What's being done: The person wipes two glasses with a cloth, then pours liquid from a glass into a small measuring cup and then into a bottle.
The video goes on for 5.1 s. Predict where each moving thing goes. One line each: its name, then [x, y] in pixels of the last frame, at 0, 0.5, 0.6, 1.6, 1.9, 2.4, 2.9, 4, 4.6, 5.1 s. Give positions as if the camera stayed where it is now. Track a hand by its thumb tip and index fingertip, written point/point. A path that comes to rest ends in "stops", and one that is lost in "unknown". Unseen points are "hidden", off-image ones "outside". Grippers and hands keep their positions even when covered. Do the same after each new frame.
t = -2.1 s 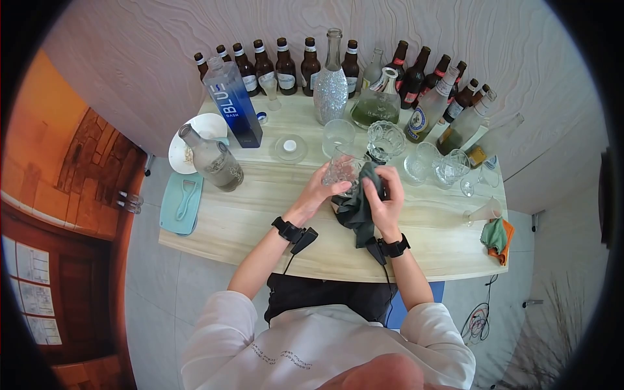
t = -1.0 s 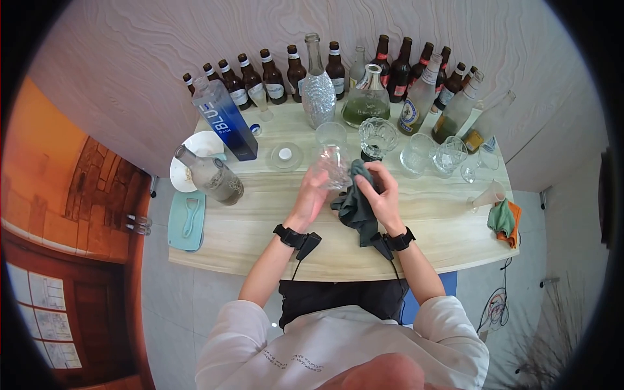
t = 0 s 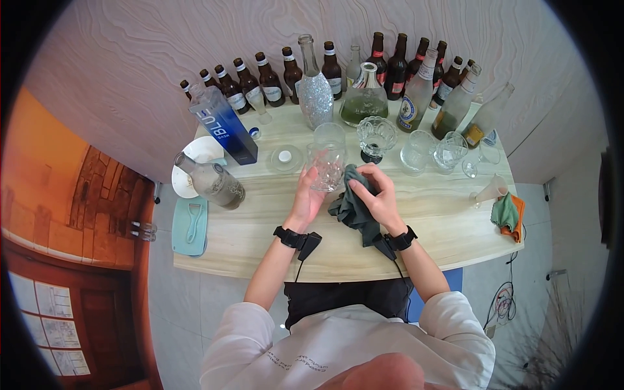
clear cut-glass tumbler: [326, 170] [332, 168] [332, 167] [334, 173] [334, 172] [333, 172] [329, 166] [343, 177] [334, 171] [341, 173]
dark grey-green cloth: [355, 205] [357, 203] [356, 205] [359, 203] [361, 202] [357, 204] [356, 204] [366, 198] [357, 205] [363, 200]
left hand: [312, 167]/[325, 152] [321, 168]/[331, 153] [330, 174]/[327, 153] [334, 179]/[335, 155] [331, 179]/[335, 152] [338, 182]/[332, 154] [326, 174]/[329, 151] [345, 188]/[340, 156] [333, 178]/[335, 155] [336, 179]/[339, 154]
right hand: [351, 182]/[353, 174] [353, 182]/[357, 173] [352, 184]/[356, 176] [358, 178]/[362, 167] [359, 174]/[362, 164] [357, 179]/[361, 169] [353, 182]/[356, 172] [372, 166]/[376, 157] [356, 181]/[360, 172] [367, 171]/[370, 162]

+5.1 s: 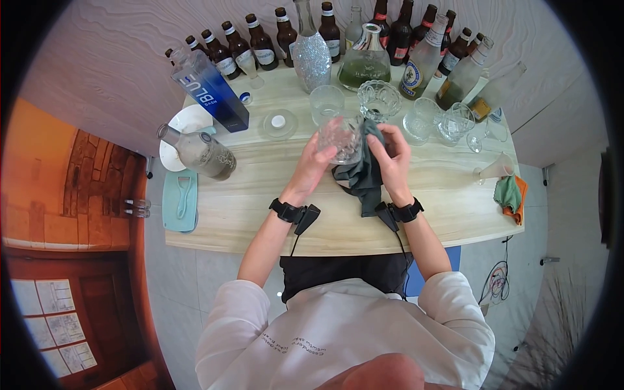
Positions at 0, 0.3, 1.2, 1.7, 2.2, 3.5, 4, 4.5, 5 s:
right hand: [369, 138]/[372, 128] [359, 147]/[361, 137] [355, 149]/[359, 141] [366, 140]/[369, 131] [371, 135]/[375, 126] [366, 137]/[371, 129] [356, 147]/[360, 140] [367, 138]/[371, 131] [356, 149]/[361, 142]

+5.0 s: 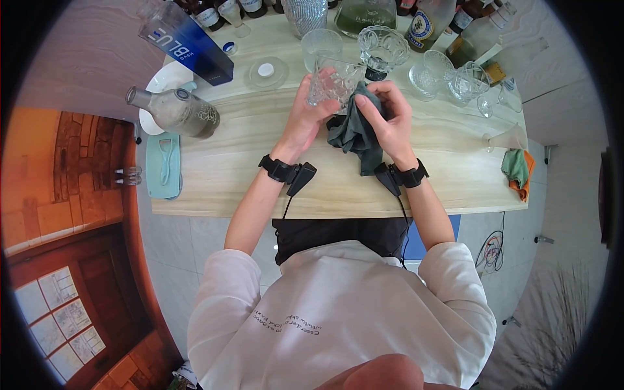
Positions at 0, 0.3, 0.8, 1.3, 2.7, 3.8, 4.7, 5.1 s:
left hand: [336, 100]/[327, 69] [344, 106]/[340, 73] [336, 100]/[328, 68] [319, 88]/[335, 67] [322, 85]/[343, 79] [311, 80]/[330, 68] [326, 92]/[337, 71] [315, 79]/[332, 64]
right hand: [357, 99]/[363, 92] [375, 85]/[382, 79] [355, 102]/[362, 94] [356, 99]/[362, 90] [372, 84]/[378, 78] [345, 107]/[353, 100] [357, 97]/[364, 89] [352, 99]/[361, 91]

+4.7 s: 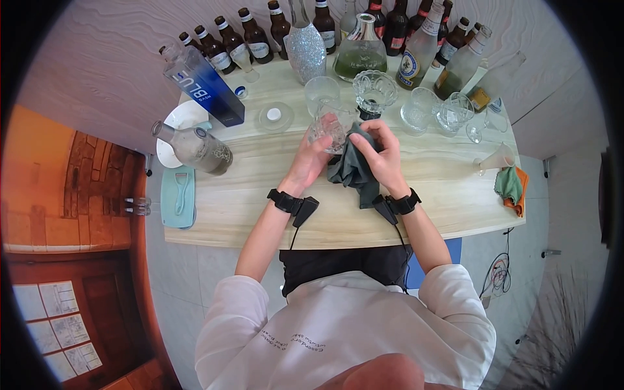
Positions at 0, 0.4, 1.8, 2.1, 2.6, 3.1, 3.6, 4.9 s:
left hand: [326, 135]/[335, 115] [315, 124]/[330, 109] [319, 126]/[332, 109] [325, 132]/[330, 111] [327, 133]/[343, 121] [326, 137]/[331, 119] [317, 132]/[332, 119] [326, 141]/[340, 120]
right hand: [352, 137]/[358, 130] [348, 140]/[356, 132] [359, 132]/[363, 123] [346, 147]/[350, 139] [367, 129]/[373, 122] [350, 141]/[355, 134] [349, 145]/[353, 135] [366, 127]/[370, 118]

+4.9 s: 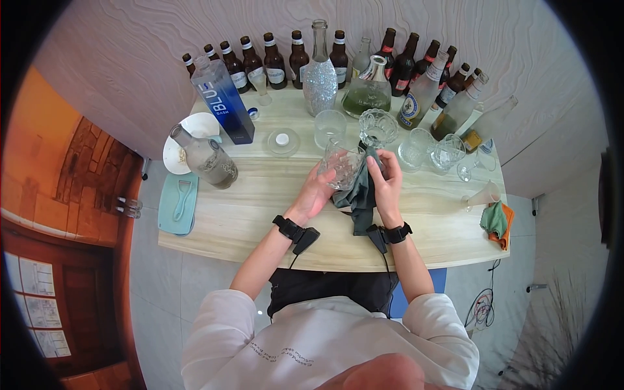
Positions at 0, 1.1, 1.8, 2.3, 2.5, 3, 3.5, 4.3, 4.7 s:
clear cut-glass tumbler: [341, 167] [333, 159] [338, 163] [333, 158] [334, 162] [334, 156] [342, 169] [335, 167] [327, 162]
left hand: [332, 169]/[344, 152] [317, 157]/[338, 147] [322, 159]/[339, 151] [324, 164]/[336, 144] [329, 168]/[339, 146] [313, 155]/[338, 144] [340, 184]/[346, 151] [318, 161]/[338, 148] [317, 158]/[324, 137]
right hand: [368, 161]/[372, 153] [351, 172]/[355, 164] [359, 165]/[365, 157] [347, 178]/[352, 172] [353, 173]/[358, 166] [354, 170]/[358, 163] [370, 158]/[372, 152] [367, 162]/[367, 155] [357, 170]/[356, 166]

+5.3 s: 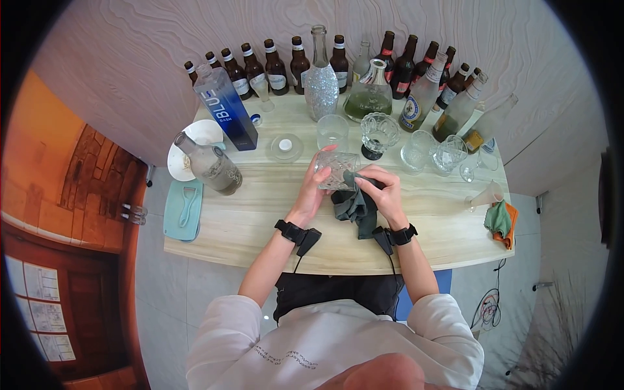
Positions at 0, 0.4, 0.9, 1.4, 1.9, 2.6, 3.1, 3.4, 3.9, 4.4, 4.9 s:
left hand: [328, 167]/[334, 146] [325, 163]/[336, 148] [321, 162]/[332, 146] [318, 161]/[333, 150] [305, 159]/[331, 151] [324, 162]/[344, 155] [332, 171]/[341, 156] [329, 168]/[343, 156] [331, 164]/[351, 161] [339, 177]/[350, 158] [325, 166]/[344, 151]
right hand: [356, 182]/[356, 175] [366, 167]/[366, 162] [357, 176]/[358, 171] [355, 182]/[355, 175] [358, 175]/[360, 169] [364, 170]/[366, 164] [355, 178]/[359, 172] [355, 183]/[359, 177] [371, 170]/[373, 163] [354, 189]/[357, 179] [358, 184]/[361, 176]

